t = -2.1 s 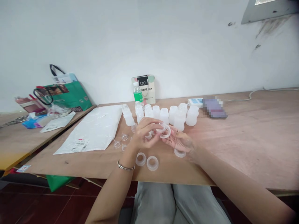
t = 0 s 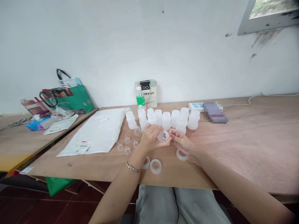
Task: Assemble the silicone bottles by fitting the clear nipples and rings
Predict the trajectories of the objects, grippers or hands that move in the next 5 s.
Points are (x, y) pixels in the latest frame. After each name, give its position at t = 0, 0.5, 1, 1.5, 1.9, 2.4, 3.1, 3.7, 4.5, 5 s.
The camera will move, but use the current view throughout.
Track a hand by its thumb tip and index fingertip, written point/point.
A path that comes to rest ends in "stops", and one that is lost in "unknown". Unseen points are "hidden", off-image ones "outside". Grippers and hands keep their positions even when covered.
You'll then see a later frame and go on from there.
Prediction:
translucent screw ring: (164, 136) (157, 128) (156, 127) (149, 124) (156, 130) (156, 126) (161, 123) (163, 123) (164, 127) (165, 128)
clear silicone nipple: (164, 136) (154, 128) (153, 126) (147, 122) (154, 128) (155, 123) (159, 118) (161, 119) (163, 122) (165, 124)
frosted silicone bottle: (193, 120) (193, 120) (199, 116) (165, 135) (165, 138) (163, 136) (166, 135) stops
left hand: (171, 138)/(165, 133) (162, 132)/(157, 122) (161, 130)/(157, 119) (149, 126)/(147, 117) (158, 134)/(157, 123) (157, 129)/(157, 122) (153, 126)/(157, 116) (156, 124)/(154, 115) (127, 117)/(131, 113) (137, 131)/(140, 128)
right hand: (170, 135)/(172, 138) (206, 116)/(209, 113) (190, 117)/(200, 115) (165, 140)/(163, 128) (160, 144)/(160, 132) (160, 142)/(159, 131) (163, 140)/(160, 129) (166, 140)/(162, 131) (161, 139)/(163, 132) (161, 140)/(163, 130)

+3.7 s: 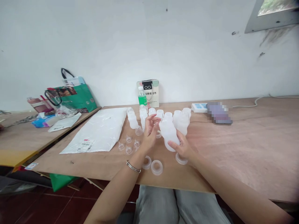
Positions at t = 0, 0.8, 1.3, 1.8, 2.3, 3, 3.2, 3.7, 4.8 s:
translucent screw ring: (165, 123) (166, 127) (168, 129) (166, 130) (166, 129) (166, 130) (166, 130) (166, 130) hidden
clear silicone nipple: (164, 119) (165, 123) (168, 124) (166, 126) hidden hidden hidden hidden hidden
frosted silicone bottle: (170, 135) (167, 135) (168, 136) (166, 137) (166, 136) (166, 137) (166, 138) (166, 137) (135, 127)
clear dome cap: (139, 131) (139, 131) (139, 131) (156, 122) (165, 126) (165, 128) (166, 128) (166, 127) (133, 117)
left hand: (158, 124)/(156, 115) (129, 116)/(133, 113) (139, 131)/(141, 127) (162, 123)/(159, 113) (171, 135)/(171, 119) (172, 140)/(171, 120) (171, 139)/(170, 120) (168, 132)/(169, 120) (137, 120)/(130, 110)
right hand: (167, 141)/(163, 131) (162, 139)/(165, 132) (163, 141)/(164, 131) (161, 142)/(162, 133) (162, 142)/(162, 134) (164, 142)/(163, 135) (164, 142)/(163, 134) (162, 142)/(163, 134) (162, 139)/(165, 133)

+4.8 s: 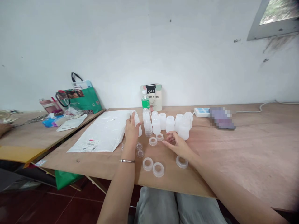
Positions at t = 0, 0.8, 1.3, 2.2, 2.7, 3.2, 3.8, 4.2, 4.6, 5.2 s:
translucent screw ring: (153, 141) (153, 141) (153, 141) (153, 141) (151, 130) (166, 137) (167, 144) (168, 140) stops
clear silicone nipple: (139, 146) (141, 145) (140, 145) (166, 138) (166, 136) (167, 136) (166, 143) (167, 140) stops
left hand: (140, 123)/(133, 113) (141, 144)/(141, 142) (139, 145)/(140, 142) (156, 142)/(154, 140) (157, 130)/(154, 128) (169, 144)/(167, 132) (171, 151)/(165, 143) (166, 141)/(164, 142) (164, 141)/(163, 145) (163, 140)/(162, 143)
right hand: (163, 141)/(166, 136) (166, 142)/(170, 146) (166, 141)/(169, 145) (164, 140)/(163, 136) (164, 139)/(164, 134) (172, 138)/(170, 137) (172, 139)/(169, 141) (170, 142)/(166, 136) stops

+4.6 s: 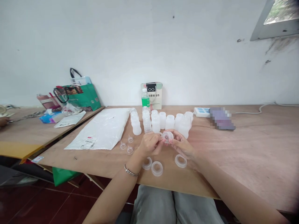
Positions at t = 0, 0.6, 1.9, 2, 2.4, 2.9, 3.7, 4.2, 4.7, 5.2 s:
translucent screw ring: (168, 137) (169, 138) (160, 135) (159, 134) (159, 134) (155, 134) (155, 136) (156, 135) (159, 133) (165, 128)
clear silicone nipple: (166, 138) (167, 138) (158, 135) (156, 134) (156, 134) (152, 136) (153, 136) (153, 133) (156, 130) (163, 123)
frosted silicone bottle: (170, 123) (170, 123) (170, 123) (170, 123) (169, 122) (166, 135) (164, 141) (163, 142) (164, 143) (168, 140)
left hand: (164, 140)/(162, 144) (162, 140)/(162, 142) (162, 140)/(160, 129) (160, 139)/(159, 128) (160, 138)/(159, 129) (158, 136)/(156, 128) (162, 139)/(159, 132) (161, 135)/(156, 131) (158, 134)/(160, 124) (156, 128)/(156, 121)
right hand: (169, 140)/(166, 132) (170, 140)/(166, 134) (189, 129)/(176, 131) (203, 125)/(190, 128) (169, 127)/(170, 119) (165, 134)/(164, 135) (160, 146)/(161, 139) (159, 147)/(161, 137) (158, 145)/(160, 137) (161, 141)/(163, 133)

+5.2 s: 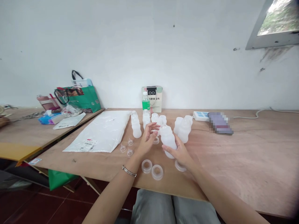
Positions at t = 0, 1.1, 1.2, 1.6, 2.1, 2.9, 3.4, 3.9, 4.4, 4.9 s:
translucent screw ring: (165, 131) (159, 137) (160, 136) (161, 135) (160, 139) (161, 137) (172, 129) (175, 129) (173, 129) (170, 132)
clear silicone nipple: (164, 126) (156, 133) (157, 132) (159, 131) (158, 134) (159, 133) (172, 122) (175, 121) (172, 122) (168, 125)
frosted silicone bottle: (169, 143) (163, 145) (165, 144) (166, 144) (166, 150) (166, 146) (173, 140) (175, 140) (175, 140) (172, 143)
translucent screw ring: (147, 166) (147, 166) (147, 166) (147, 166) (147, 166) (147, 166) (147, 166) (147, 166) (146, 159) (146, 159)
left hand: (156, 131)/(156, 124) (157, 135)/(163, 128) (163, 140)/(163, 130) (159, 137)/(164, 131) (158, 131)/(165, 132) (161, 138)/(165, 131) (145, 127)/(147, 128) (154, 174)/(154, 158) (152, 138)/(152, 133) (152, 125)/(150, 120)
right hand: (162, 145)/(163, 136) (158, 150)/(160, 139) (160, 148)/(161, 138) (160, 148)/(161, 137) (159, 152)/(158, 138) (160, 150)/(160, 136) (166, 140)/(170, 129) (170, 139)/(178, 126) (168, 139)/(175, 127) (166, 142)/(171, 129)

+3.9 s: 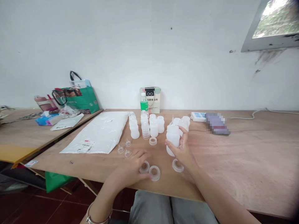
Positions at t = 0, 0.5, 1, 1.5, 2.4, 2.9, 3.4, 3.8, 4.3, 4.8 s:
translucent screw ring: (173, 130) (171, 130) (167, 132) (165, 133) (161, 137) (162, 137) (140, 123) (138, 130) (138, 131) (138, 132)
clear silicone nipple: (173, 122) (169, 122) (166, 126) (164, 127) (159, 134) hidden hidden hidden hidden hidden
frosted silicone bottle: (172, 141) (172, 141) (169, 143) (168, 144) (165, 145) (166, 145) (145, 131) (139, 138) stops
clear dome cap: (145, 122) (145, 122) (145, 122) (138, 120) (158, 134) (161, 134) (138, 120) (137, 125) (137, 126) (138, 128)
translucent screw ring: (155, 173) (155, 173) (155, 173) (155, 173) (155, 173) (155, 173) (155, 173) (155, 173) (155, 173) (158, 166)
translucent screw ring: (144, 167) (142, 160) stops
left hand: (151, 175)/(152, 159) (150, 139)/(150, 134) (150, 125)/(148, 121) (144, 119)/(137, 113) (166, 146)/(160, 128) (166, 144)/(162, 128) (146, 129)/(135, 114) (142, 128)/(137, 119) (143, 126)/(136, 117) (135, 152)/(138, 149)
right hand: (167, 140)/(176, 127) (166, 140)/(172, 127) (163, 143)/(169, 130) (162, 144)/(168, 131) (160, 153)/(164, 136) (161, 152)/(165, 135) (162, 144)/(168, 132) (170, 137)/(173, 131) (167, 139)/(167, 137) (158, 174)/(155, 165)

